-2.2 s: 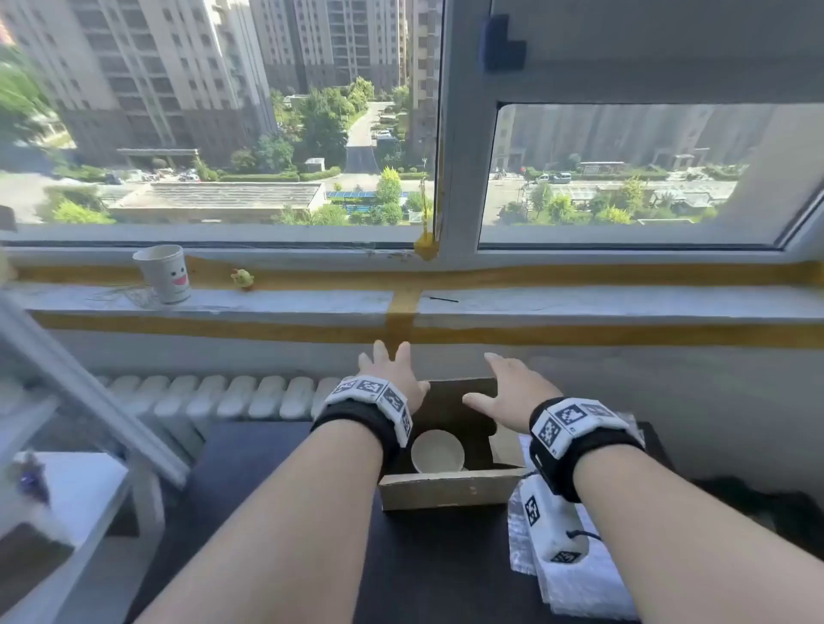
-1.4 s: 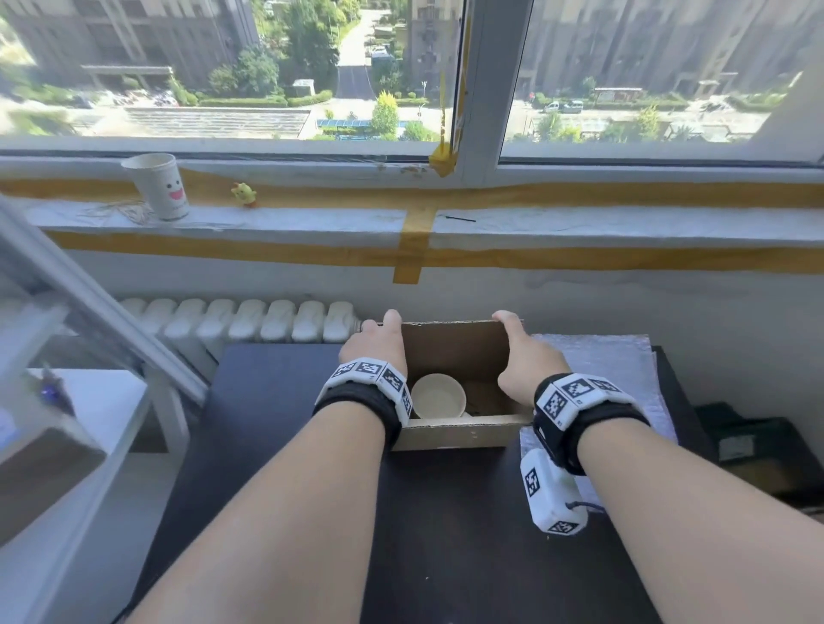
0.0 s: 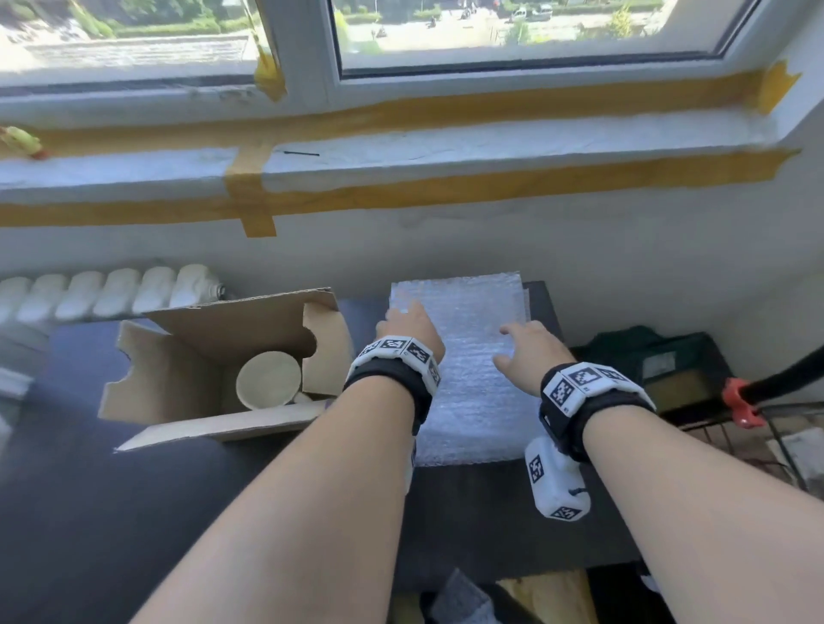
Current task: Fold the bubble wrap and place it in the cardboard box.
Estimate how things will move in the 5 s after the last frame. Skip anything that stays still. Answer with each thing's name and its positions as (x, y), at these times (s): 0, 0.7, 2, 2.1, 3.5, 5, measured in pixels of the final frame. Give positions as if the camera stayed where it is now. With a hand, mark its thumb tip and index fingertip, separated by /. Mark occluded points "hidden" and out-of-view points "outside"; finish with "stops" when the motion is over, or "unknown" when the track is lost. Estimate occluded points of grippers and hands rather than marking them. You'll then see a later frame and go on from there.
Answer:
bubble wrap sheet: (471, 368) (473, 355) (140, 226) (111, 211) (93, 254) outside
left hand: (426, 335)/(414, 315) (419, 327)/(432, 313) (139, 186)/(127, 188) (139, 198)/(132, 184) (127, 263)/(140, 208) (109, 216)/(134, 233)
right hand: (497, 353)/(501, 328) (527, 344)/(504, 330) (340, 161)/(336, 160) (330, 151)/(323, 157) (256, 268)/(236, 201) (118, 245)/(100, 223)

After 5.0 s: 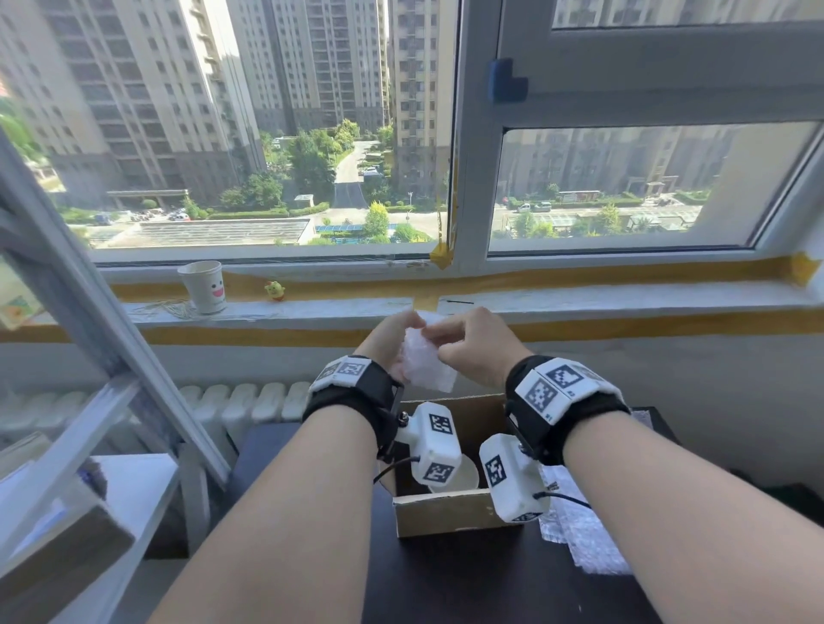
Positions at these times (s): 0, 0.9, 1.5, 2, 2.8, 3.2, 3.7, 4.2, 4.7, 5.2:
open cardboard box: (457, 473) (457, 473) (457, 473) (457, 473) (461, 462) (477, 455) stops
bubble wrap sheet: (426, 359) (448, 340) (460, 356) (450, 389) (487, 437) (495, 452) (492, 465) (490, 469) (503, 470) (513, 468)
left hand: (423, 333)/(431, 344) (430, 349)/(439, 340) (460, 345)/(458, 361) (450, 403)/(440, 367) (423, 426)/(436, 415) (429, 453)/(424, 453) (436, 471)/(439, 465) (442, 470)/(443, 471) (466, 473)/(491, 471) (481, 463)/(489, 464)
right hand: (445, 349)/(422, 336) (464, 358)/(459, 330) (473, 355)/(461, 340) (442, 410)/(439, 376) (499, 429)/(505, 422) (509, 444)/(514, 428) (503, 447)/(504, 450) (501, 469)/(490, 471) (506, 481)/(501, 490) (526, 449)/(505, 446)

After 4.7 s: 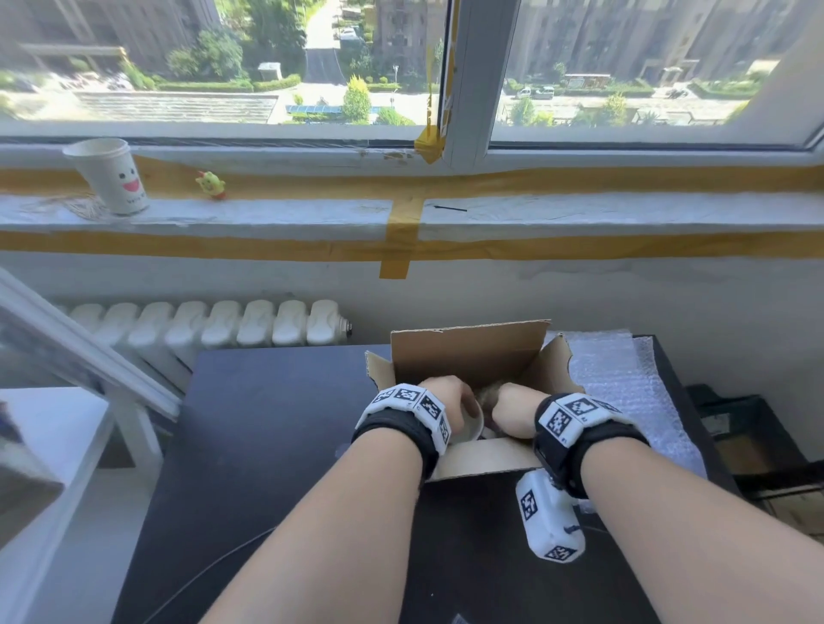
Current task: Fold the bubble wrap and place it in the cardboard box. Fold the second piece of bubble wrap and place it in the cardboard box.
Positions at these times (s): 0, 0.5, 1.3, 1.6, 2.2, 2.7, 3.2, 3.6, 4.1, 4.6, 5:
bubble wrap sheet: (618, 380) (618, 380) (618, 380) (618, 380) (674, 403) (746, 379) (644, 312) (643, 276) (559, 273) (545, 275) (501, 278)
left hand: (447, 415)/(474, 410) (465, 406)/(474, 405) (643, 355)/(634, 321) (618, 387)/(604, 371) (592, 393)/(585, 368) (632, 309)/(644, 304) (567, 231)/(553, 228) (555, 234)/(525, 234) (444, 250)/(439, 238) (456, 301)/(462, 248) (433, 292)/(418, 275)
right hand: (491, 422)/(485, 431) (518, 392)/(493, 386) (665, 369)/(664, 342) (660, 398)/(661, 370) (644, 424)/(648, 386) (672, 354)/(678, 321) (611, 305)/(604, 265) (615, 249)/(628, 266) (583, 271)/(612, 200) (577, 297)/(554, 233) (538, 277)/(539, 262)

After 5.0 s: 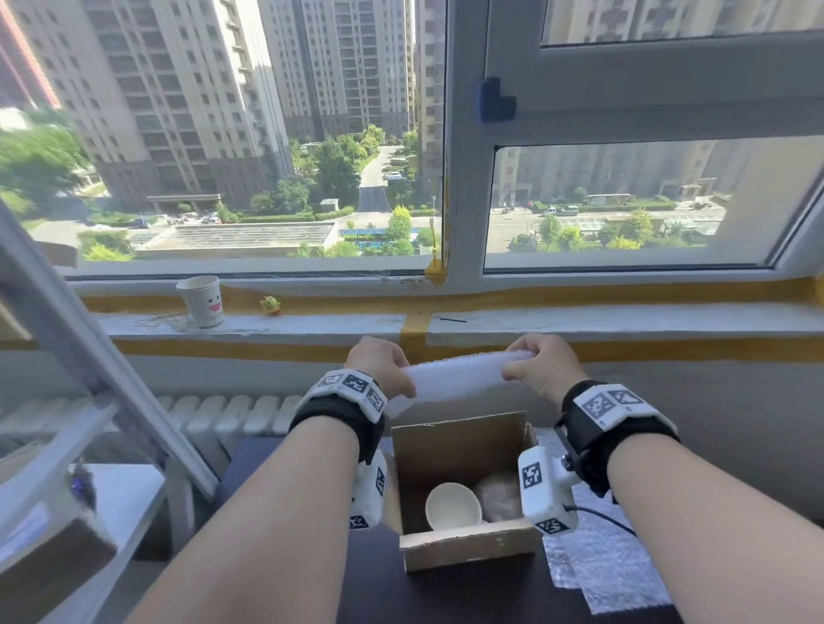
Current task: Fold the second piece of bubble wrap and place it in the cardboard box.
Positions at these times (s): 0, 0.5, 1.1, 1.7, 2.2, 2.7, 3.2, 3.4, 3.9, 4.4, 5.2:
open cardboard box: (463, 491) (463, 491) (463, 491) (463, 491) (454, 488) (464, 486) (449, 486) (446, 485) (445, 486) (445, 486) (437, 489)
bubble wrap sheet: (457, 376) (444, 362) (431, 381) (449, 389) (432, 485) (421, 503) (412, 502) (410, 507) stops
left hand: (422, 387)/(412, 374) (430, 368)/(407, 369) (425, 365)/(419, 355) (434, 394)/(443, 393) (398, 468)/(416, 432) (397, 474)/(412, 431) (398, 475)/(412, 432) (398, 472)/(410, 431) (401, 472)/(410, 431) (400, 470)/(410, 431) (398, 458)/(413, 425)
right hand: (504, 376)/(503, 365) (470, 358)/(476, 342) (442, 367)/(445, 379) (452, 387)/(454, 383) (439, 483)/(452, 478) (407, 495)/(425, 488) (416, 457)/(419, 495) (403, 449)/(397, 495) (432, 478)/(421, 501) (425, 496)/(415, 511) (442, 479)/(436, 472)

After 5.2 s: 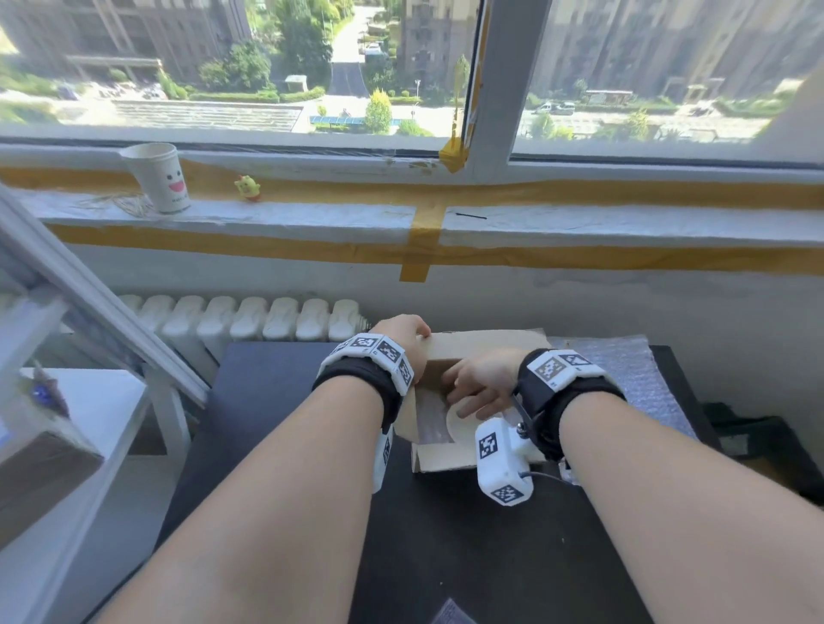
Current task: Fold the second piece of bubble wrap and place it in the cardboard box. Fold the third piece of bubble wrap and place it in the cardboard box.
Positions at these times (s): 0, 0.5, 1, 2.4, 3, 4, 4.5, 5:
open cardboard box: (466, 401) (490, 407) stops
bubble wrap sheet: (624, 373) (624, 373) (624, 373) (636, 324) (564, 271) (533, 274) (529, 252) (525, 278)
left hand: (414, 368)/(428, 333) (514, 332)/(526, 309) (569, 349)/(588, 343) (618, 281)/(610, 230) (517, 195)/(491, 182) (513, 259)/(501, 253) (458, 255)/(429, 238) (414, 264)/(437, 261)
right hand: (467, 390)/(454, 381) (586, 338)/(560, 337) (603, 405)/(597, 392) (621, 250)/(625, 256) (562, 257)/(561, 252) (540, 257)/(550, 249) (576, 248)/(575, 250) (609, 275)/(597, 274)

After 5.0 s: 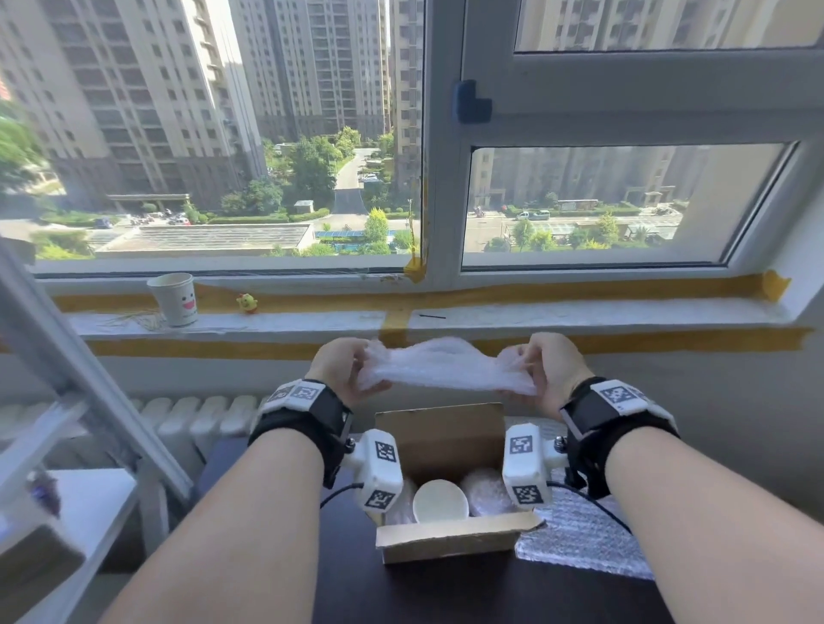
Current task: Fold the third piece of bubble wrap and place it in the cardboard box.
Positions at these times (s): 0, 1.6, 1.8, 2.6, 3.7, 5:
bubble wrap sheet: (445, 367) (448, 479) (447, 480) (452, 489) (449, 492) (451, 480)
left hand: (369, 359)/(386, 356) (447, 500)/(441, 465) (446, 497)/(440, 465) (430, 502)/(418, 496) (422, 515)/(423, 509) (442, 496)/(430, 486)
right hand: (519, 361)/(507, 361) (454, 494)/(448, 463) (449, 494)/(446, 462) (472, 481)/(472, 481) (477, 490)/(469, 489) (455, 500)/(439, 466)

